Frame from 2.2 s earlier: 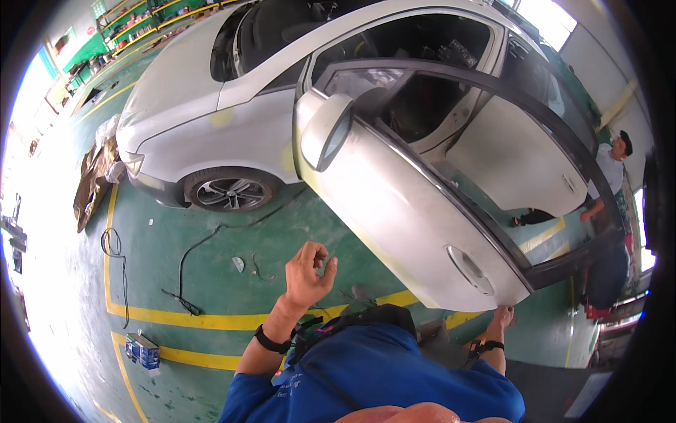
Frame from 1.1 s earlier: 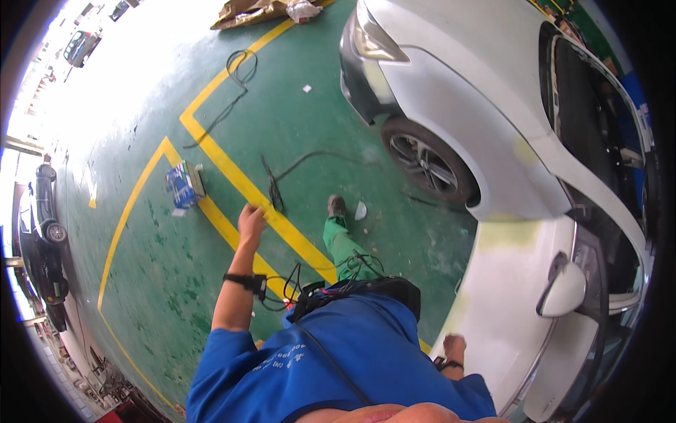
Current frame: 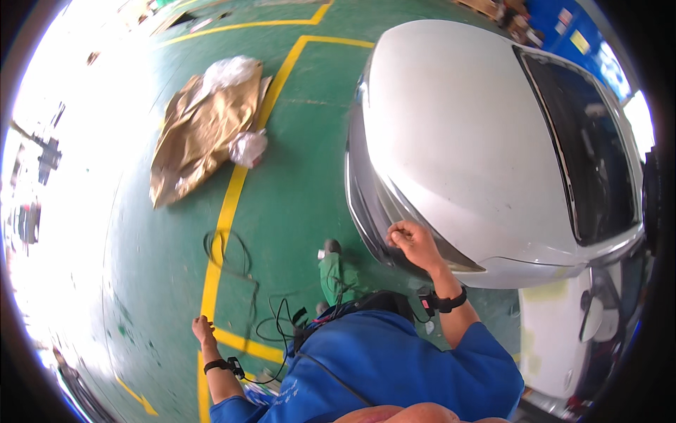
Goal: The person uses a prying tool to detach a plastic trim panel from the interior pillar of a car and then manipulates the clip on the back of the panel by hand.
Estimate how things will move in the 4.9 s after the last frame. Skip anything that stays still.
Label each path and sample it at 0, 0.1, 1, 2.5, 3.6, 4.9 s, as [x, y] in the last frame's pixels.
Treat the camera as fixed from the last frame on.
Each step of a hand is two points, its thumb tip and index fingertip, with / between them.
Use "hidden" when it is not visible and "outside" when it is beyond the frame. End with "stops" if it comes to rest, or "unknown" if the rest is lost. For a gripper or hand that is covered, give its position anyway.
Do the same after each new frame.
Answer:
left hand: [203, 322]/[205, 323] [189, 280]/[191, 280] [219, 84]/[221, 90] outside [492, 22]/[492, 24] [604, 80]/[603, 92]
right hand: [392, 236]/[388, 234] [375, 208]/[371, 208] [335, 25]/[336, 28] outside [511, 19]/[513, 22] [610, 88]/[609, 96]

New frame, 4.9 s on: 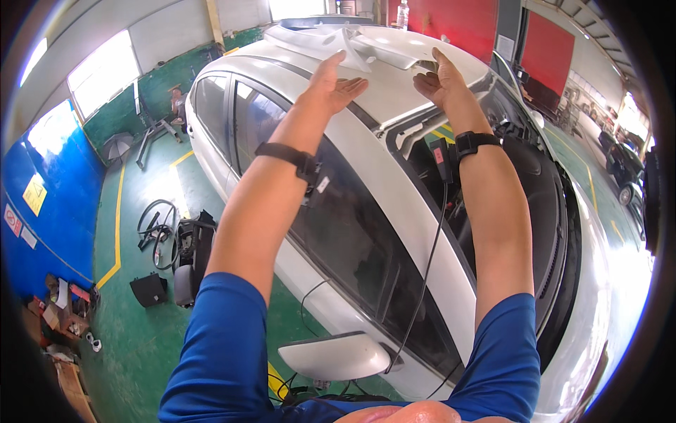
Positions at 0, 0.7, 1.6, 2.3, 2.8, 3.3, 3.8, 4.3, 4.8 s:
light gray pillar trim panel with round speaker grille: [312, 42] [321, 17] hidden hidden hidden hidden hidden hidden hidden
light gray pillar trim panel: [391, 49] [549, 79] hidden hidden hidden hidden hidden hidden hidden
left hand: [345, 54]/[345, 79] [263, 84]/[276, 72] unknown
right hand: [432, 49]/[426, 64] [574, 106]/[557, 86] unknown

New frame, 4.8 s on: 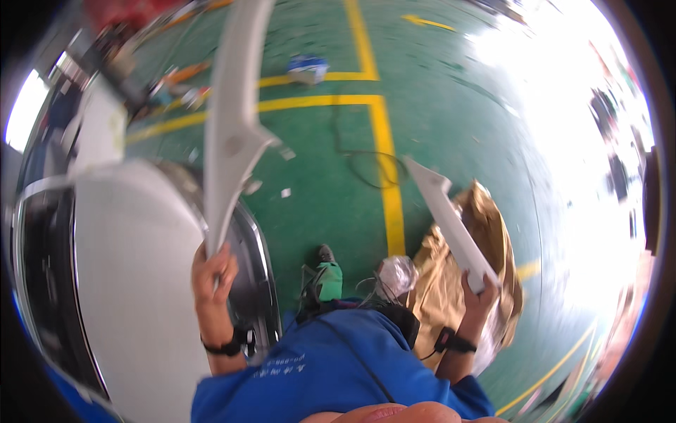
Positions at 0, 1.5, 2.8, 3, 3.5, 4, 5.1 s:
light gray pillar trim panel with round speaker grille: [233, 118] [154, 107] [129, 84] [133, 77] [121, 75] [74, 163] [72, 222]
light gray pillar trim panel: [449, 220] [225, 45] [160, 50] [159, 57] [135, 68] [80, 113] [60, 213]
left hand: [222, 252]/[225, 245] [154, 110]/[155, 113] [128, 82]/[128, 82] [136, 76]/[137, 76] [144, 52]/[146, 53] [99, 115]/[102, 118] [90, 181]/[93, 182]
right hand: [485, 276]/[485, 270] [268, 34]/[271, 35] [177, 41]/[180, 43] [173, 48]/[175, 52] [148, 49]/[147, 55] [103, 81]/[98, 89] [67, 182]/[66, 188]

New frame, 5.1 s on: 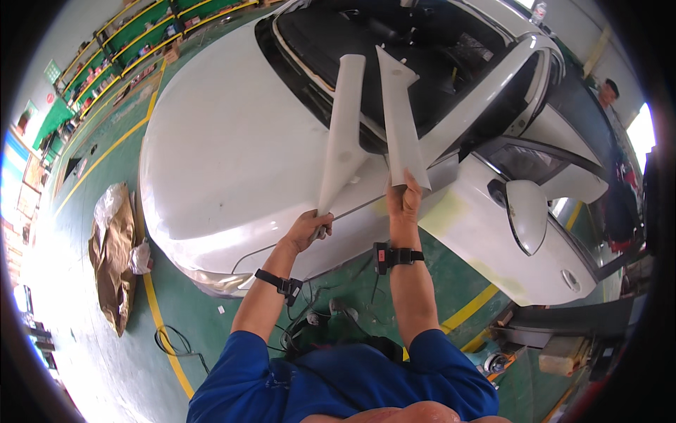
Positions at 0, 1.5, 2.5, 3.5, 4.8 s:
light gray pillar trim panel with round speaker grille: [344, 137] [343, 119] [343, 119] hidden hidden
light gray pillar trim panel: [400, 122] [378, 98] [378, 98] hidden hidden
left hand: [331, 216]/[328, 221] [166, 388]/[165, 390] [97, 254]/[98, 254] [117, 134]/[117, 135] [164, 48]/[165, 49]
right hand: [407, 171]/[411, 162] [119, 251]/[123, 255] [116, 134]/[116, 136] [176, 76]/[175, 77] [222, 17]/[223, 18]

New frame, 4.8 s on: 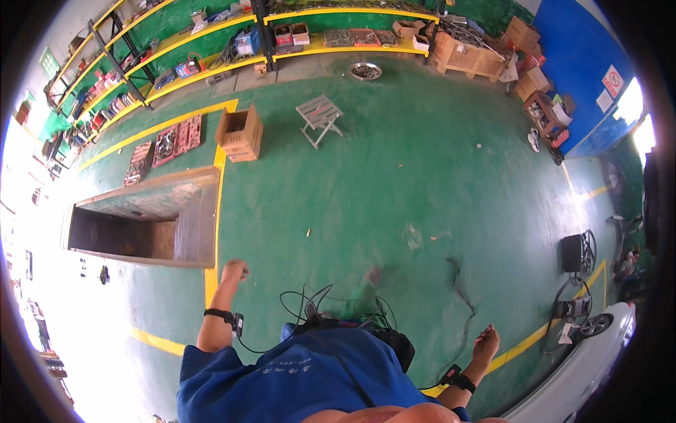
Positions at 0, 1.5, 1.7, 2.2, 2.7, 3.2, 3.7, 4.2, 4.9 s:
left hand: [243, 264]/[245, 266] [303, 99]/[304, 98] [308, 109]/[309, 107] [290, 35]/[290, 35] [299, 61]/[299, 61] [302, 55]/[303, 55] [302, 57]/[302, 57] [345, 60]/[345, 60] [387, 80]/[387, 78]
right hand: [492, 328]/[491, 325] [434, 44]/[432, 45] [418, 28]/[417, 29] [396, 22]/[395, 22] [381, 5]/[381, 6] outside outside outside outside

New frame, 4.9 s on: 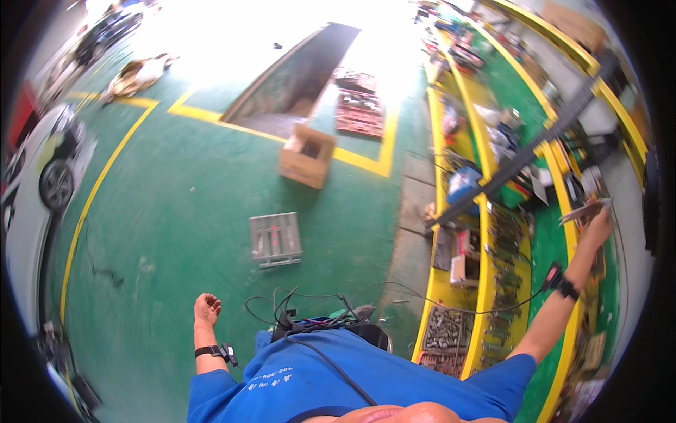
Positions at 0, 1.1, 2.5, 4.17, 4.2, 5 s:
slim metal prying tool: [584, 210] [156, 144] [126, 84] [115, 64] [115, 64] [102, 64]
left hand: [209, 294]/[211, 297] [166, 363]/[163, 361] [82, 202]/[84, 200] [71, 89]/[72, 89] [71, 89]/[72, 89] [63, 91]/[63, 91]
right hand: [604, 206]/[597, 199] [155, 125]/[157, 142] [125, 77]/[126, 84] [116, 60]/[116, 64] [116, 61]/[116, 64] [100, 64]/[101, 67]

